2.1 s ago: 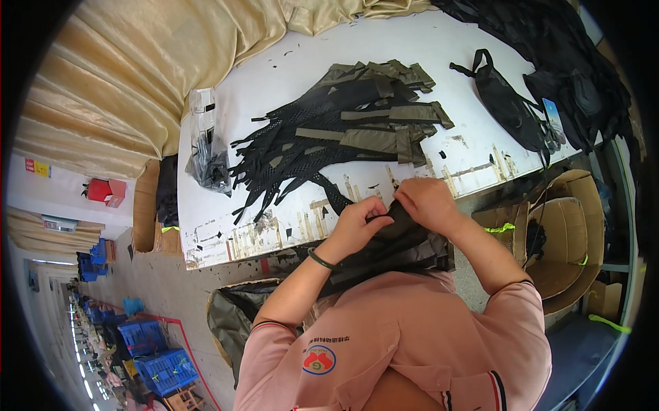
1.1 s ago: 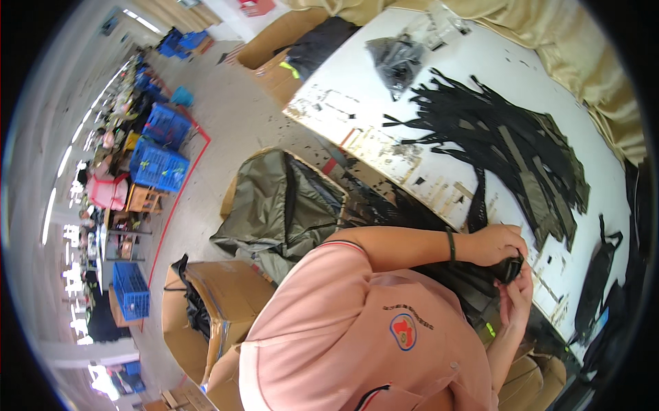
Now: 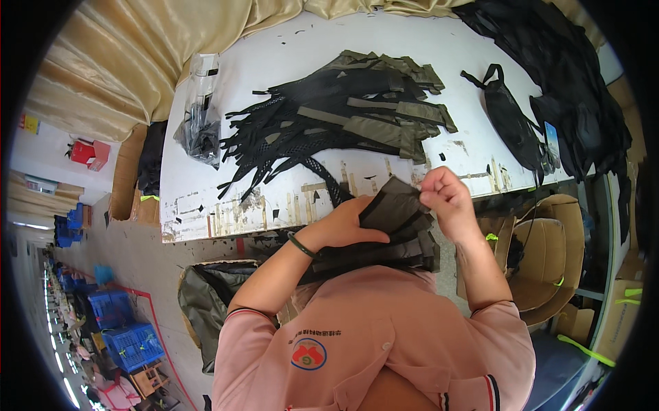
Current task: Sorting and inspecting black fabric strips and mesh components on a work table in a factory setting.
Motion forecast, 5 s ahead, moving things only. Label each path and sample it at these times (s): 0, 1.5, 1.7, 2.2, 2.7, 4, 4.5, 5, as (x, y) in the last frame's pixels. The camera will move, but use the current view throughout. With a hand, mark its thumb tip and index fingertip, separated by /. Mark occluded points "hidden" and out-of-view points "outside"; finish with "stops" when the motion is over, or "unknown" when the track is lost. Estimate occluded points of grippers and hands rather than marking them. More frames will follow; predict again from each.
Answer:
olive and black mesh strap: (362, 126) (365, 195) (368, 204) (361, 222) (372, 226) (367, 233) (364, 239) hidden
small black thread snips: hidden (372, 176) (381, 175) hidden hidden hidden hidden (364, 205)
left hand: (386, 236)/(388, 211) (381, 187)/(380, 178) (395, 184)/(386, 182) (385, 207)/(380, 204) (384, 216)/(376, 215) (387, 211)/(389, 216) (380, 266)/(387, 234) (379, 210)/(381, 204)
right hand: (420, 196)/(424, 185) (409, 205)/(416, 195) (412, 189)/(425, 170) (398, 203)/(394, 193) (401, 194)/(402, 202) (407, 230)/(418, 225) (417, 117)/(421, 105) (439, 119)/(448, 115)

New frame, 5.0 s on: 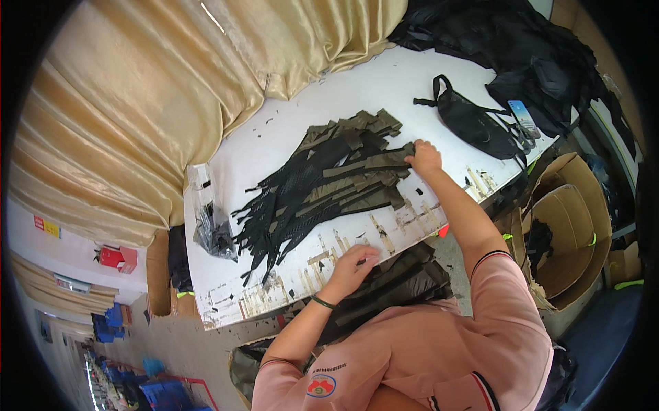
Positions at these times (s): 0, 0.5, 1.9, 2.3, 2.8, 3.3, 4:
olive and black mesh strap: (366, 164) (364, 222) (368, 265) (365, 266) (360, 269) (365, 270) (371, 267)
small black thread snips: (361, 262) (371, 227) hidden hidden hidden hidden hidden
left hand: (375, 262)/(376, 256) (381, 233)/(378, 223) (377, 256)/(376, 254) (369, 252)/(376, 247) (368, 246)/(374, 244) (368, 249)/(373, 246) (386, 284)/(392, 269)
right hand: (409, 157)/(417, 148) (395, 227)/(393, 217) (386, 241)/(384, 245) (392, 258)/(378, 258) (406, 217)/(407, 207) (389, 252)/(388, 240) (386, 256)/(392, 255)

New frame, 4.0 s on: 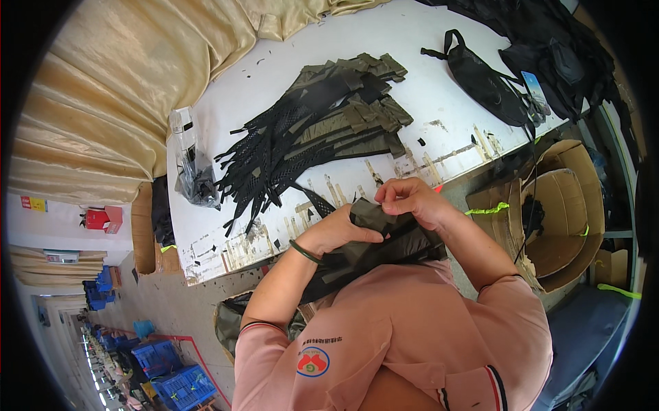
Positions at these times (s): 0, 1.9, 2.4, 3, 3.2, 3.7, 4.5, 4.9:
olive and black mesh strap: hidden (365, 176) (352, 212) (358, 217) (351, 207) (346, 213) (368, 223) (360, 255)
left hand: (382, 239)/(389, 222) (359, 177)/(360, 167) (364, 195)/(354, 194) (369, 209)/(364, 203) (355, 198)/(358, 189) (364, 198)/(367, 193) (364, 251)/(367, 241) (380, 263)/(372, 249)
right hand: (384, 207)/(391, 207) (392, 180)/(388, 171) (374, 188)/(370, 182) (372, 188)/(373, 197) (380, 201)/(370, 199) (384, 180)/(386, 172) (393, 200)/(397, 195) (400, 183)/(418, 178)

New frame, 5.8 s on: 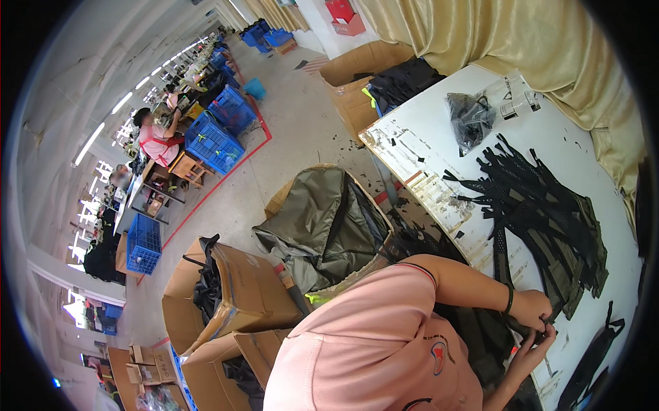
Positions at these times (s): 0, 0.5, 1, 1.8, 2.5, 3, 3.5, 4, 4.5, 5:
olive and black mesh strap: (511, 313) (506, 320) (507, 328) (513, 325) (510, 322) (505, 314) (514, 321) hidden hidden hidden
olive and black mesh strap: hidden hidden hidden hidden hidden hidden hidden (564, 214) (554, 208) (526, 294)
left hand: (538, 334)/(538, 322) (524, 341)/(527, 324) (515, 343)/(518, 330) (533, 332)/(541, 325) (540, 329)/(545, 330) (540, 319)/(532, 312) (531, 329)/(526, 322) (435, 293)/(439, 279) (526, 204)/(527, 195) (480, 286)/(491, 282)
right hand: (538, 333)/(551, 325) (536, 334)/(538, 326) (551, 339)/(544, 347) (536, 336)/(537, 325) (538, 338)/(542, 328) (542, 334)/(546, 335) (554, 332)/(553, 335) (532, 363)/(535, 366) (530, 282)/(554, 266) (576, 297)/(570, 281)

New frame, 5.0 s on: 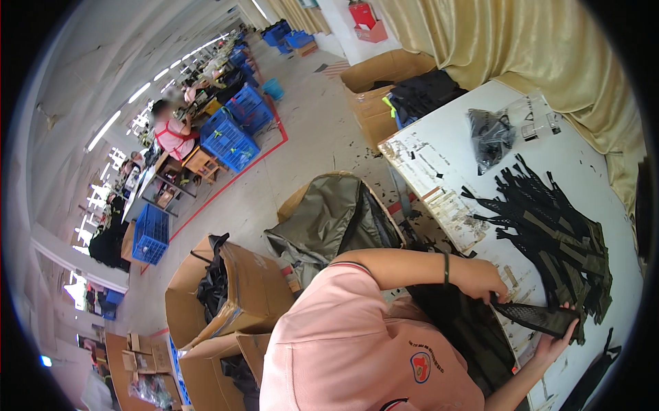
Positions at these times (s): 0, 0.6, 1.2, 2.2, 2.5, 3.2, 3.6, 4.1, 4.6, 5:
olive and black mesh strap: (530, 315) (524, 330) (497, 343) (508, 343) (495, 331) (499, 325) (477, 352) hidden hidden hidden
olive and black mesh strap: hidden hidden hidden hidden hidden (583, 257) (583, 257) (583, 257) (578, 256) (561, 283)
left hand: (487, 306)/(498, 303) (527, 321)/(534, 315) (516, 335)/(516, 326) (525, 340)/(531, 333) (526, 324)/(530, 322) (521, 328)/(517, 326) (451, 376)/(479, 369) (526, 297)/(540, 286) (545, 241)/(544, 236) (526, 271)/(533, 266)
right hand: (578, 321)/(574, 305) (542, 324)/(557, 322) (525, 333)/(525, 324) (532, 342)/(529, 337) (518, 349)/(525, 328) (517, 353)/(527, 348) (568, 318)/(569, 325) (558, 324)/(565, 326) (540, 331)/(562, 322) (482, 347)/(491, 337)

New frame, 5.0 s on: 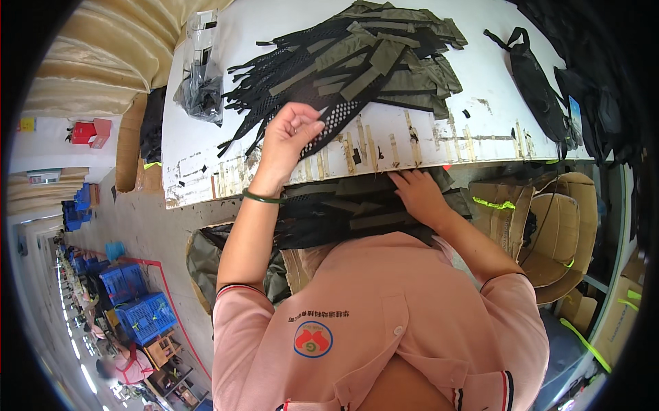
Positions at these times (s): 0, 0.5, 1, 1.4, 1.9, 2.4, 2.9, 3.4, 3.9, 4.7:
olive and black mesh strap: (355, 87) (369, 121) (355, 155) (357, 174) (390, 184) (418, 203) (374, 196) (386, 191) (380, 195) (407, 208)
left hand: (320, 125)/(317, 115) (312, 191)/(323, 178) (309, 233)/(319, 225) (323, 226)/(323, 217) (399, 165)/(390, 157) (415, 191)/(404, 184) (387, 171)/(387, 168) (392, 157)/(401, 153) (396, 162)/(393, 167) (402, 223)/(401, 207)
right hand: (398, 195)/(392, 181) (437, 189)/(430, 180) (401, 123)/(405, 117) (395, 114)/(400, 113) (404, 153)/(401, 143) (420, 154)/(423, 159) (406, 160)/(401, 168) (422, 162)/(405, 157) (447, 142)/(445, 132) (421, 77)/(434, 64)

